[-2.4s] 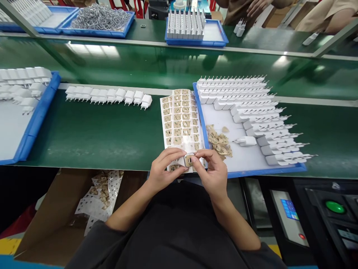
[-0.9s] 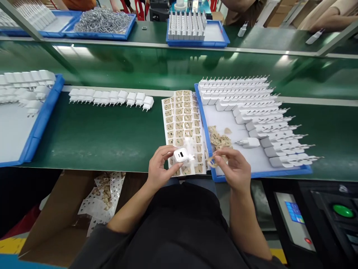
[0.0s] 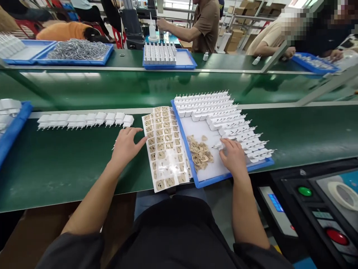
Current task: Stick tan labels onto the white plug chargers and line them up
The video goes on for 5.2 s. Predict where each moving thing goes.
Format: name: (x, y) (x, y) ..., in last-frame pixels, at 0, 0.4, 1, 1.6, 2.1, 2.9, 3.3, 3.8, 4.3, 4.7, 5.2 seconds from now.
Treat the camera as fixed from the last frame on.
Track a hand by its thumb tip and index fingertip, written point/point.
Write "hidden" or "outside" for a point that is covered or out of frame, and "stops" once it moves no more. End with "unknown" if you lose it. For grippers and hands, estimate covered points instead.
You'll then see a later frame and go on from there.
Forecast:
white plug charger: (222, 145) (197, 158) (165, 169) (146, 173) (135, 164) (147, 159) (146, 163) (159, 167) (162, 169) stops
tan label: hidden hidden hidden hidden hidden (162, 160) (174, 160) (177, 165) (169, 170) stops
left hand: (145, 137)/(142, 131) (191, 161)/(192, 150) (173, 180)/(174, 160) (161, 182)/(158, 157) (131, 158)/(136, 149) (154, 152)/(155, 150) (157, 161)/(156, 152) (171, 172)/(164, 159) (172, 175)/(165, 157) stops
right hand: (223, 149)/(220, 139) (197, 164)/(200, 147) (173, 176)/(175, 155) (159, 178)/(158, 166) (165, 155)/(164, 149) (167, 157)/(166, 158) (179, 155)/(179, 155) (182, 160)/(183, 159) (176, 164)/(175, 163) (174, 165)/(174, 164) (171, 166)/(172, 165)

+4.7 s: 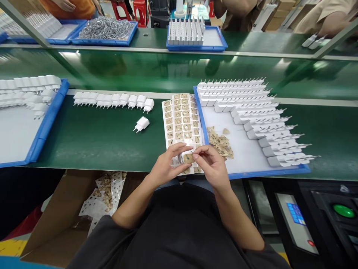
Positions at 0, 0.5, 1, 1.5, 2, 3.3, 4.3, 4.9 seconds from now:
right hand: (195, 154)/(194, 154) (191, 155)/(192, 154) (190, 155)/(191, 153) (185, 157)/(191, 148) (192, 154)/(191, 152) (195, 162)/(192, 161) (195, 160)/(194, 156) (195, 161)/(191, 160)

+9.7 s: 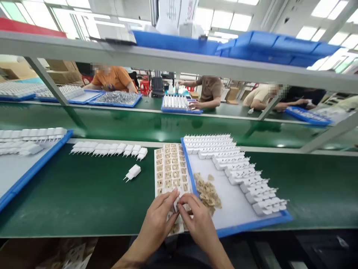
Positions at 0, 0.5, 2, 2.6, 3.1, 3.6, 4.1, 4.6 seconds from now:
white plug charger: (177, 204) (175, 209) (159, 194) (165, 186) (176, 175) (177, 180) stops
left hand: (174, 209)/(177, 191) (172, 208)/(178, 190) (160, 193)/(152, 178) (165, 187)/(162, 170) (180, 182)/(175, 165) (181, 188)/(178, 169) (181, 187)/(178, 168) (179, 181)/(177, 166)
right hand: (182, 206)/(178, 208) (180, 204)/(177, 207) (210, 190)/(211, 199) (211, 189)/(209, 189) (186, 175)/(181, 173) (182, 179)/(176, 177) (183, 179)/(179, 180) (188, 174)/(184, 176)

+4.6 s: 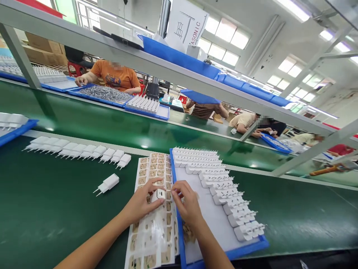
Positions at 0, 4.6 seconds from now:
white plug charger: (109, 183) (75, 160)
white plug charger: (159, 195) outside
left hand: (163, 198)/(163, 180) (80, 164)/(80, 153)

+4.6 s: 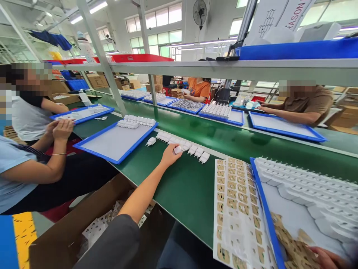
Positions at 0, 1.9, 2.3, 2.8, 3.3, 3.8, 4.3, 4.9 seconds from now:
white plug charger: (178, 149) (155, 143) (156, 143) (156, 142) (156, 142) (157, 144) (159, 146) (159, 146)
left hand: (179, 153)/(179, 146) (158, 144)/(152, 138) (158, 143)/(151, 138) (159, 144)/(152, 138) (160, 142)/(153, 137) (162, 145)/(156, 138) (235, 211)/(238, 197) (242, 220)/(243, 199)

